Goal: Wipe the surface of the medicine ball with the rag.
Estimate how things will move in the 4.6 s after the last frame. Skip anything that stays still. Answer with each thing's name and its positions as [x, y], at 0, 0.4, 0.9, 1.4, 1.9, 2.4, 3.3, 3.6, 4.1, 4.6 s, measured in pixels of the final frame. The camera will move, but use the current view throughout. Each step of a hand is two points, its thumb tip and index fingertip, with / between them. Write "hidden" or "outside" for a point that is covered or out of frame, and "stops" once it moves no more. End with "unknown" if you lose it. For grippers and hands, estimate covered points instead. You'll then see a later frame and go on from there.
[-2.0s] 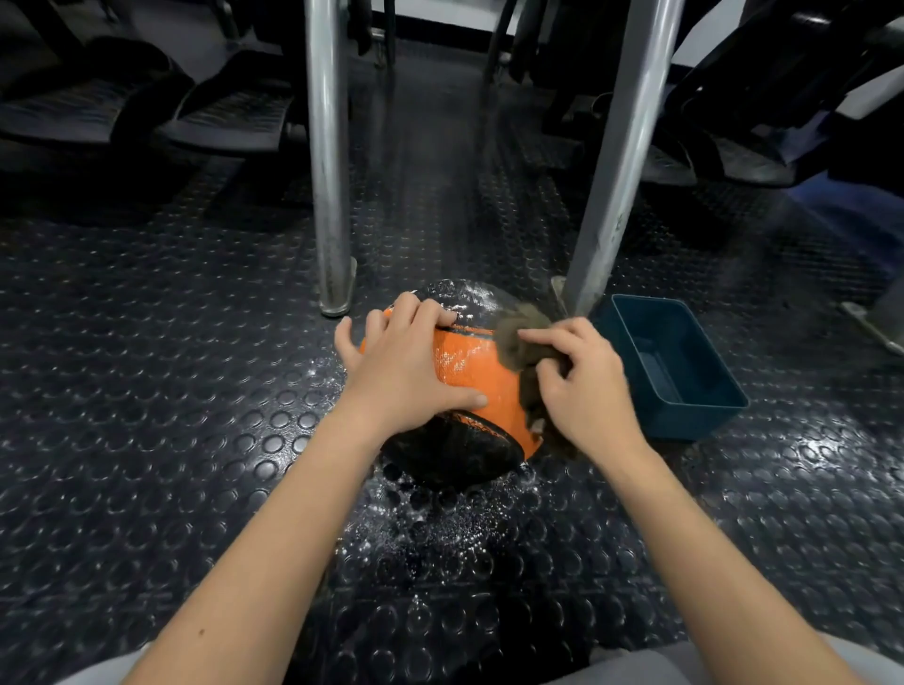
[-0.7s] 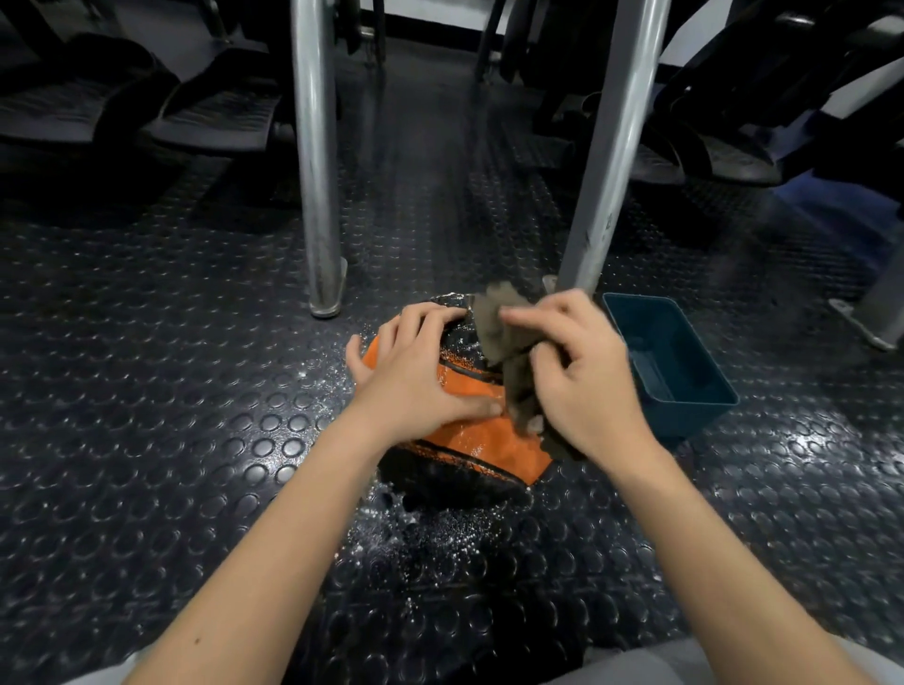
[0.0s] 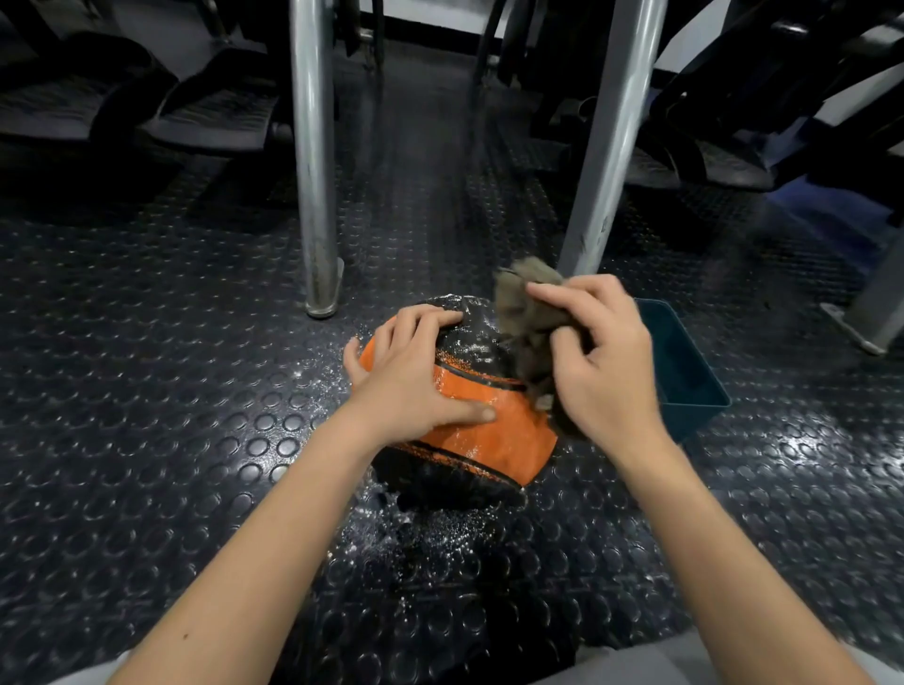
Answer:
orange and black medicine ball: [458, 400] [455, 399] [451, 401] [449, 393] [446, 394] [452, 392] [451, 386] [450, 379] [432, 380] [440, 380]
olive-green rag: [534, 325] [524, 341] [522, 361] [488, 365] [514, 359] [550, 365] [512, 349] [485, 368] [470, 355] [532, 350]
left hand: [501, 410]/[465, 307] [499, 413]/[465, 310] [505, 414]/[470, 309] [483, 407]/[449, 293] [488, 415]/[452, 300] [496, 415]/[459, 298] [486, 433]/[494, 324] [480, 400]/[461, 296] [454, 384]/[421, 287] [467, 397]/[439, 291]
right hand: [568, 322]/[531, 289] [553, 329]/[514, 299] [548, 345]/[511, 329] [506, 394]/[480, 387] [523, 382]/[500, 370] [565, 360]/[540, 348] [528, 373]/[492, 355] [503, 412]/[465, 389] [501, 387]/[466, 355] [555, 364]/[544, 326]

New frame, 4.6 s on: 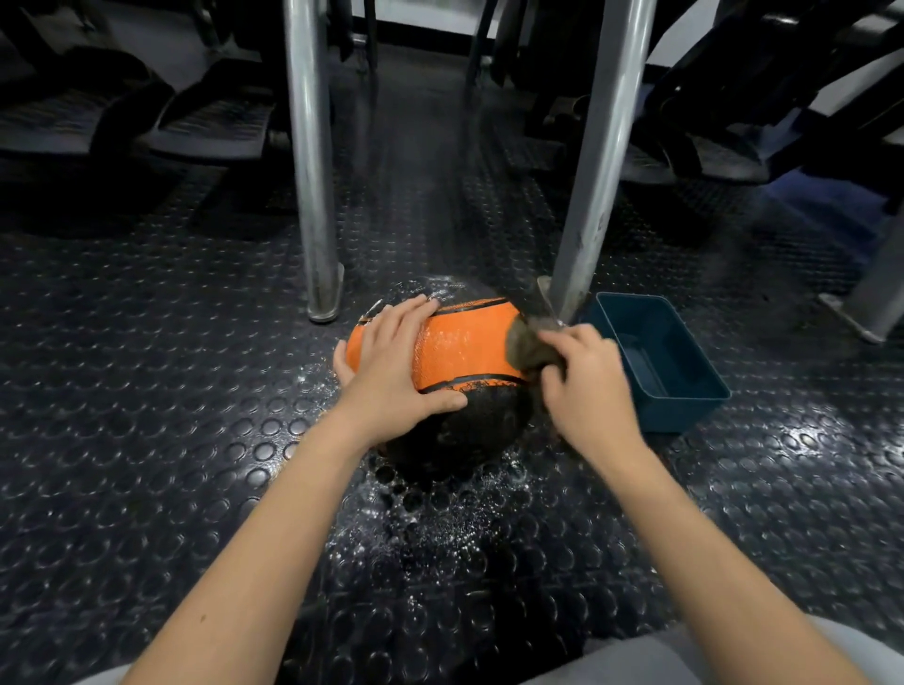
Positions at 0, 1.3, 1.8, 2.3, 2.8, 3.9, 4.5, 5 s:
orange and black medicine ball: [442, 381] [464, 399] [444, 424] [456, 445] [477, 438] [469, 437] stops
olive-green rag: [531, 349] [552, 366] [538, 407] [568, 367] [558, 361] [514, 386] [571, 369] [497, 385]
left hand: [469, 396]/[438, 294] [505, 399]/[462, 306] [482, 420]/[437, 317] [496, 472]/[461, 342] [533, 458]/[507, 336] [507, 474]/[488, 338] [505, 457]/[486, 333] [513, 465]/[486, 334]
right hand: [554, 362]/[542, 325] [561, 349]/[536, 330] [531, 384]/[498, 384] [602, 359]/[558, 333] [589, 366]/[546, 341] [561, 398]/[506, 385] [602, 372]/[560, 353] [540, 398]/[489, 389]

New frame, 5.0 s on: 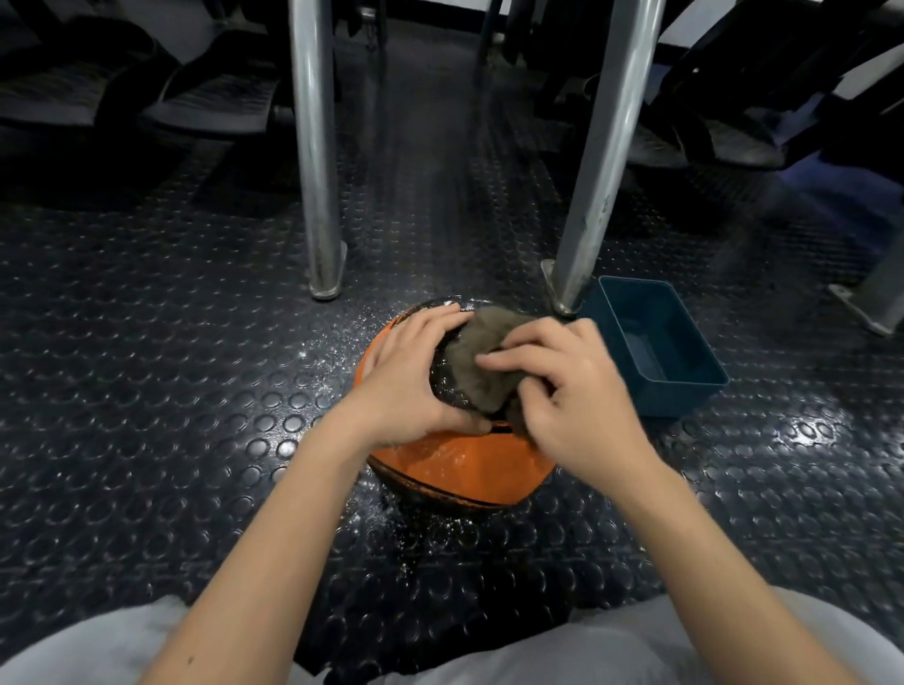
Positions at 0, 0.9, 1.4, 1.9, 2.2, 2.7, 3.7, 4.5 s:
olive-green rag: [490, 359] [525, 349] [521, 355] [483, 366] [531, 350] [488, 377] [494, 371] [488, 377]
left hand: [503, 436]/[482, 309] [496, 427]/[483, 306] [504, 430]/[489, 307] [502, 433]/[481, 309] [494, 439]/[478, 304] [484, 432]/[470, 302] [496, 429]/[476, 303] [496, 435]/[477, 306]
right hand: [532, 372]/[482, 363] [553, 358]/[510, 346] [541, 370]/[502, 358] [522, 379]/[479, 370] [555, 359]/[517, 344] [508, 406]/[471, 392] [525, 398]/[492, 378] [516, 412]/[489, 391]

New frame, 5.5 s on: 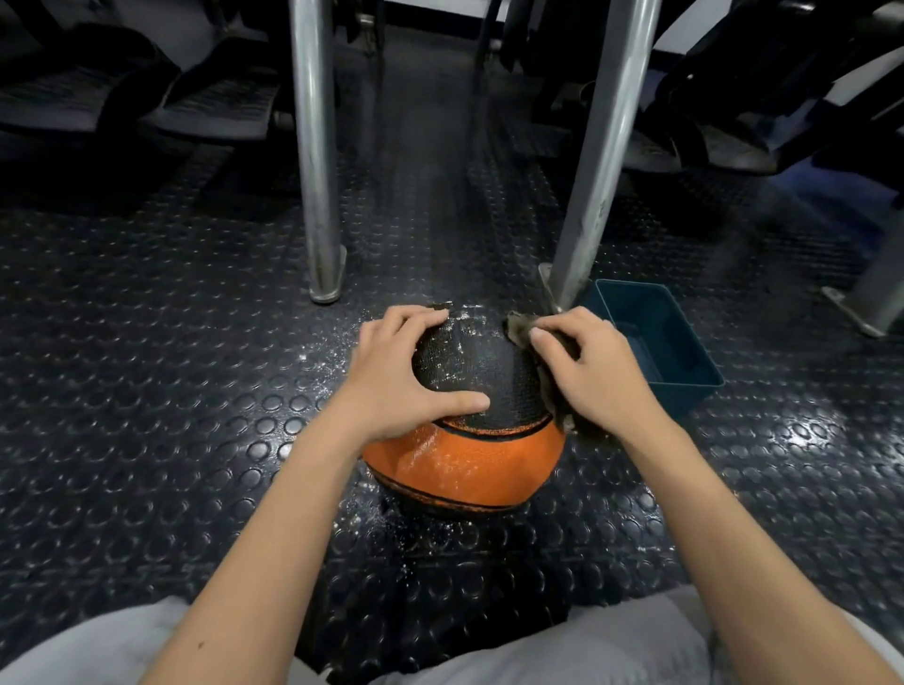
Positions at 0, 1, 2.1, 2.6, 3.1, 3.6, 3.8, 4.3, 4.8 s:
olive-green rag: [542, 360] [516, 365] [539, 397] [573, 358] [521, 367] [524, 374] [550, 354] [522, 376] [531, 365]
left hand: [508, 407]/[455, 309] [513, 436]/[469, 325] [506, 423]/[469, 319] [514, 429]/[471, 320] [515, 436]/[474, 324] [517, 437]/[477, 324] [510, 427]/[472, 318] [487, 464]/[465, 317] [505, 434]/[468, 304]
right hand: [530, 327]/[523, 322] [506, 360]/[493, 348] [523, 361]/[505, 347] [568, 327]/[559, 313] [510, 332]/[497, 318] [508, 334]/[492, 319] [548, 333]/[537, 319] [512, 365]/[503, 332] [530, 350]/[518, 329]

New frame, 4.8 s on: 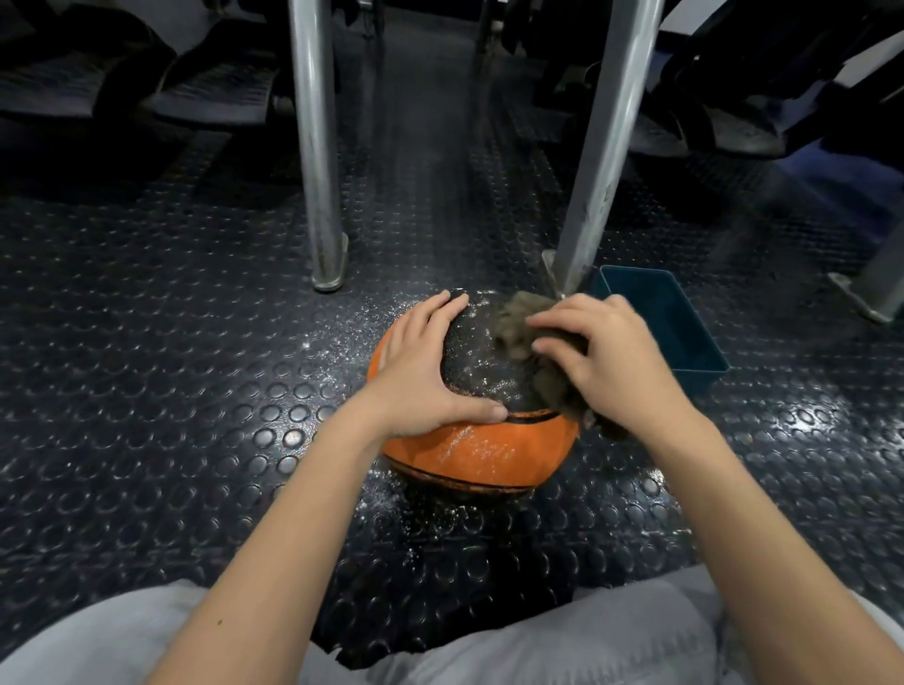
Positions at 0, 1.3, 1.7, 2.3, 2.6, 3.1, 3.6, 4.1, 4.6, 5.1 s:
orange and black medicine ball: [472, 393] [461, 389] [473, 390] [466, 388] [469, 390] [466, 390] [468, 389] [478, 397] [475, 412] [491, 416]
olive-green rag: [537, 350] [525, 336] [577, 348] [507, 362] [545, 327] [498, 366] [545, 361] [592, 371] [513, 338] [593, 336]
left hand: [511, 419]/[473, 290] [494, 404]/[472, 290] [520, 417]/[488, 296] [499, 404]/[473, 291] [504, 408]/[475, 291] [505, 410]/[475, 292] [504, 404]/[482, 291] [520, 426]/[506, 310] [520, 384]/[472, 297] [549, 401]/[499, 297]
right hand: [535, 335]/[523, 314] [536, 360]/[515, 307] [614, 361]/[564, 326] [545, 385]/[500, 372] [587, 359]/[543, 329] [529, 383]/[493, 366] [565, 367]/[532, 350] [583, 360]/[572, 338] [548, 333]/[506, 324] [622, 315]/[577, 302]

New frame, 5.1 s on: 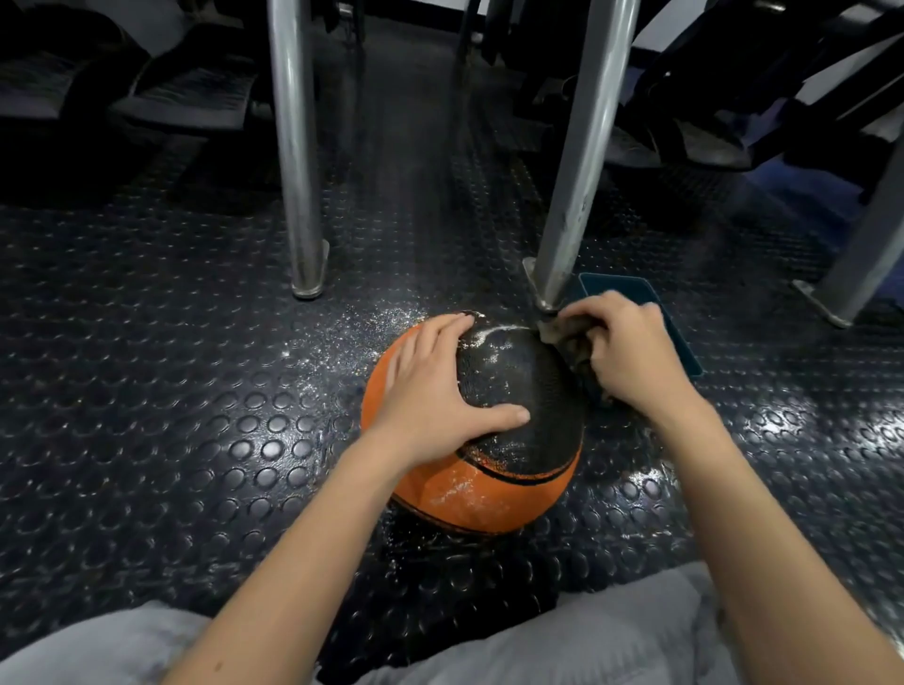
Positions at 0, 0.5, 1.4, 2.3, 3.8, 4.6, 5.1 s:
orange and black medicine ball: [473, 424] [471, 425] [470, 419] [478, 416] [449, 396] stops
olive-green rag: [572, 343] [512, 331] [502, 359] [539, 338] [496, 345] [511, 357] [548, 357]
left hand: [529, 409]/[480, 305] [527, 414]/[469, 308] [530, 401]/[473, 303] [525, 438]/[476, 310] [462, 363]/[408, 292] [455, 352]/[400, 289] [462, 354]/[403, 290]
right hand: [600, 322]/[556, 310] [544, 319]/[491, 302] [536, 343]/[482, 330] [565, 341]/[518, 322] [522, 362]/[488, 341] [528, 365]/[501, 346] [561, 355]/[544, 331]

